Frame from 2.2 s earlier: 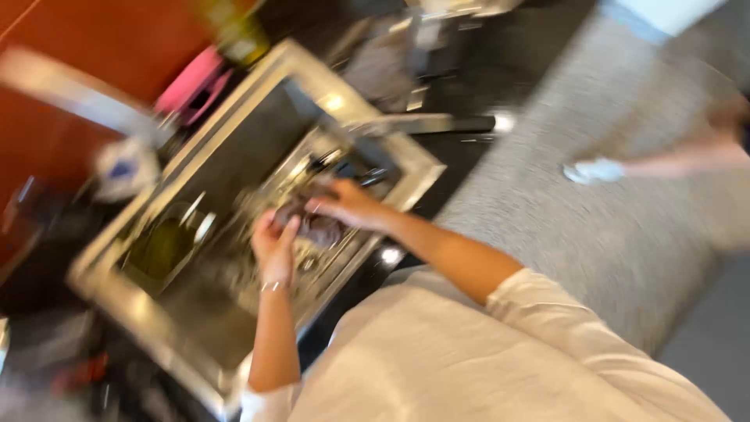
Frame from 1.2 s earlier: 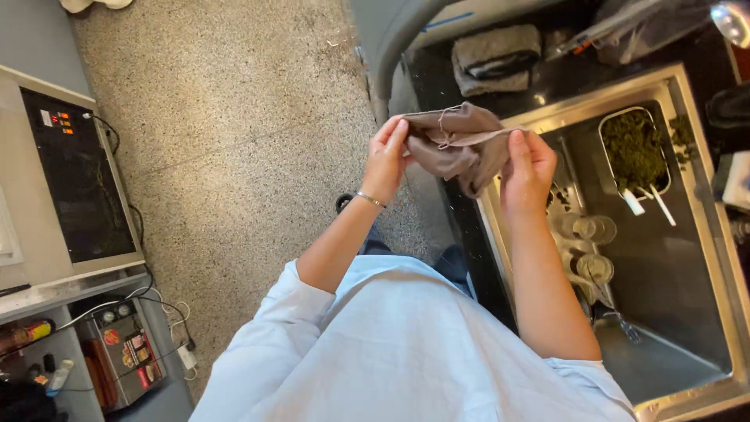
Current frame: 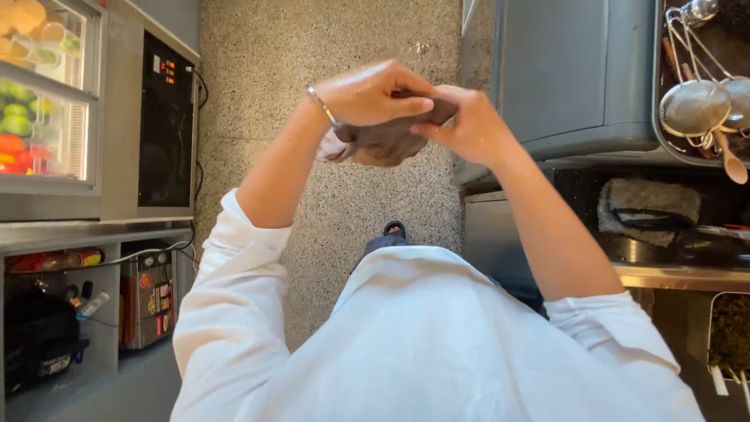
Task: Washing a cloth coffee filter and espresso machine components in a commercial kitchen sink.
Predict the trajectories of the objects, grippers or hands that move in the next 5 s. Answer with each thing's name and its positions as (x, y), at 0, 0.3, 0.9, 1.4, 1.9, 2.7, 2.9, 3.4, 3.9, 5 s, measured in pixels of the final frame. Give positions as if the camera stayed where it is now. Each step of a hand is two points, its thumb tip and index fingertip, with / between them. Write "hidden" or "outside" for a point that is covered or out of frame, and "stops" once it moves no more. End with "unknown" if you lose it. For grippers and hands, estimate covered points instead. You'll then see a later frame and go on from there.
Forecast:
brown cloth coffee filter: (384, 136) (417, 105) (486, 123) (610, 198) (718, 278) outside outside outside outside (731, 416)
left hand: (428, 111)/(439, 103) (367, 99)/(352, 85) (423, 92)/(437, 95) (589, 223)/(619, 180) (719, 273)/outside outside outside outside outside outside/(710, 409)
right hand: (415, 130)/(423, 75) (460, 79)/(464, 95) (589, 68)/(567, 63) (641, 227)/(690, 210) (733, 311)/(741, 293) outside outside outside outside outside

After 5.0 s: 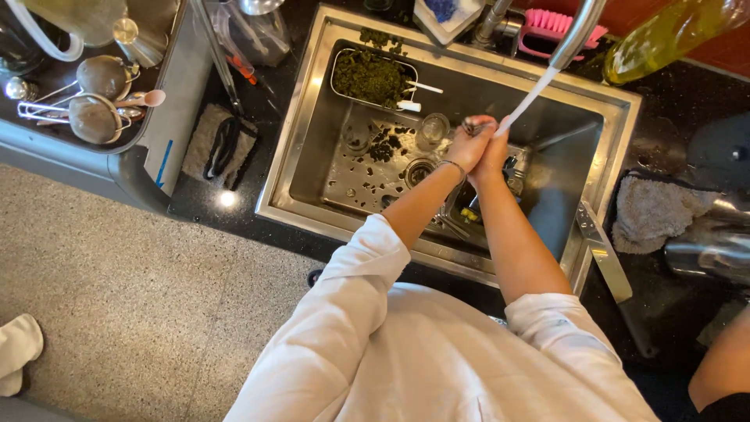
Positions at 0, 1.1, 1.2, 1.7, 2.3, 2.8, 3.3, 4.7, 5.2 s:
brown cloth coffee filter: (472, 127) (372, 164) (369, 172) (370, 189) (398, 165) (413, 151) (415, 158) (403, 162) (441, 151)
left hand: (491, 124)/(478, 129) (369, 157)/(370, 155) (372, 167)/(362, 165) (358, 177)/(370, 162) (383, 182)/(379, 159) (365, 175)/(349, 170) (329, 156)/(323, 154) (381, 175)/(373, 157) (395, 173)/(385, 148)
right hand: (512, 111)/(488, 125) (536, 7)/(524, 7) (543, 1)/(529, 4) (375, 194)/(379, 170) (406, 168)/(418, 158) (444, 121)/(446, 116) (495, 126)/(496, 126) (404, 127)/(396, 127) (453, 136)/(442, 129)

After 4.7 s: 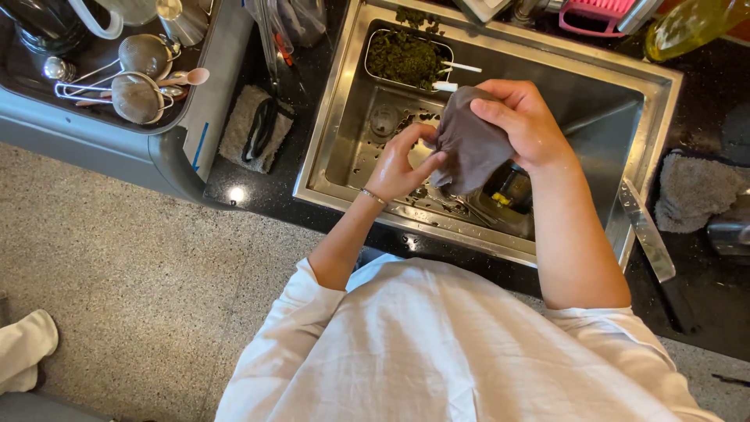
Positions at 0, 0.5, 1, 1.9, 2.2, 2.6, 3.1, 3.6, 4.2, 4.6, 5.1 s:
brown cloth coffee filter: (471, 141) (509, 131) (487, 134) (387, 163) (383, 166) (390, 178) (420, 151) (410, 137) (435, 145) (449, 173) (441, 155)
left hand: (442, 155)/(435, 137) (457, 154)/(449, 128) (388, 157)/(385, 150) (373, 142)/(383, 141) (379, 145)/(390, 145) (385, 158)/(391, 154) (426, 150)/(423, 142) (370, 107)/(370, 107) (434, 147)/(431, 129) (440, 144)/(453, 152) (404, 133)/(396, 100)
right hand: (477, 105)/(467, 105) (527, 114)/(514, 108) (560, 85)/(550, 82) (463, 133)/(466, 119) (402, 170)/(400, 159) (415, 161)/(411, 163) (439, 185)/(462, 123) (465, 175)/(464, 170) (437, 171)/(422, 155) (436, 194)/(463, 137) (421, 152)/(423, 148)

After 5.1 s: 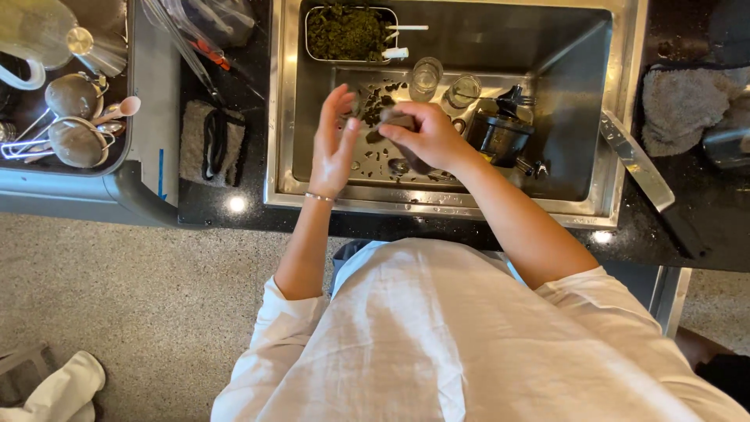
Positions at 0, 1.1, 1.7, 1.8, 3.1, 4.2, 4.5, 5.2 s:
brown cloth coffee filter: (403, 131) (362, 148) (371, 141) (370, 157) (392, 112) (391, 141) (400, 128) (408, 113)
left hand: (357, 118)/(343, 86) (325, 134)/(330, 126) (369, 151)/(365, 126) (364, 149)/(368, 133) (385, 148)/(375, 140) (367, 156)/(392, 130) (395, 125)/(394, 115) (412, 135)/(409, 122)
right hand: (381, 133)/(385, 128) (396, 120)/(380, 105) (382, 183)/(373, 130) (381, 179)/(367, 145) (397, 105)/(395, 87) (394, 141)/(386, 144) (392, 135)/(396, 133) (419, 126)/(415, 119)

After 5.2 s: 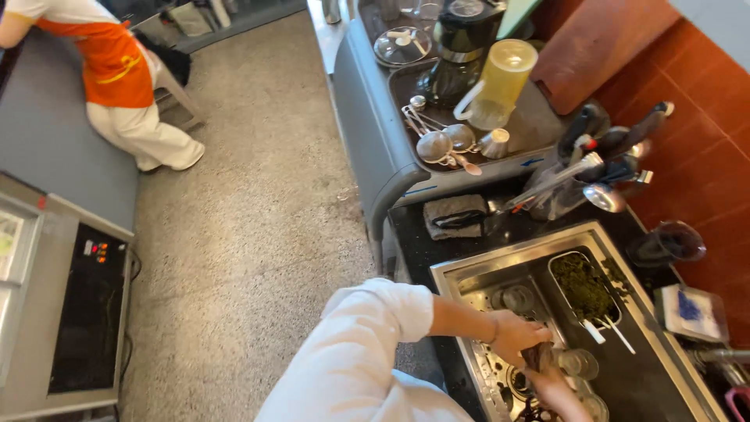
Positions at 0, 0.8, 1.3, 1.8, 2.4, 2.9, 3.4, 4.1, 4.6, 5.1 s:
brown cloth coffee filter: (538, 355) (510, 317) (429, 258) (351, 243) (417, 264) (366, 250) (324, 264) (323, 258) (371, 238) (390, 243)
left hand: (528, 368)/(537, 361) (504, 329)/(495, 322) (430, 270)/(427, 237) (333, 237)/(345, 225) (401, 246)/(418, 229) (348, 257)/(347, 230) (320, 261)/(317, 259) (331, 271)/(320, 270) (340, 223)/(361, 227) (374, 233)/(382, 223)
right hand: (527, 368)/(530, 362) (523, 319)/(519, 304) (426, 275)/(426, 256) (357, 235)/(351, 222) (403, 261)/(405, 254) (351, 261)/(356, 261) (316, 279)/(327, 274) (327, 252)/(329, 249) (360, 251)/(370, 229) (380, 255)/(387, 243)

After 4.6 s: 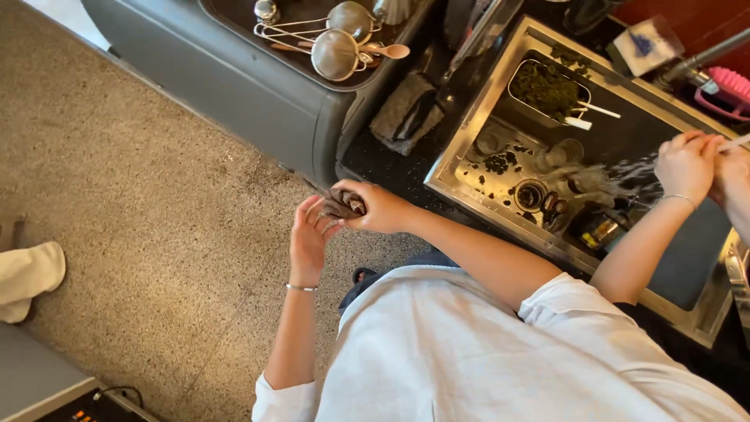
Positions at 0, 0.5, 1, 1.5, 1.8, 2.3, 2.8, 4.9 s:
brown cloth coffee filter: (342, 204) (362, 191) (365, 186) (412, 170) (432, 184) (442, 185) (438, 182) (597, 167)
left hand: (293, 215)/(315, 198) (344, 199)/(339, 178) (338, 201)/(334, 183) (401, 188)/(406, 154) (410, 202)/(442, 162) (423, 188)/(447, 151) (424, 195)/(446, 158) (589, 172)/(590, 151)
right hand: (343, 227)/(332, 195) (363, 212)/(357, 193) (364, 208)/(356, 189) (408, 193)/(407, 181) (430, 211)/(439, 211) (437, 203)/(440, 205) (427, 201)/(429, 204) unknown

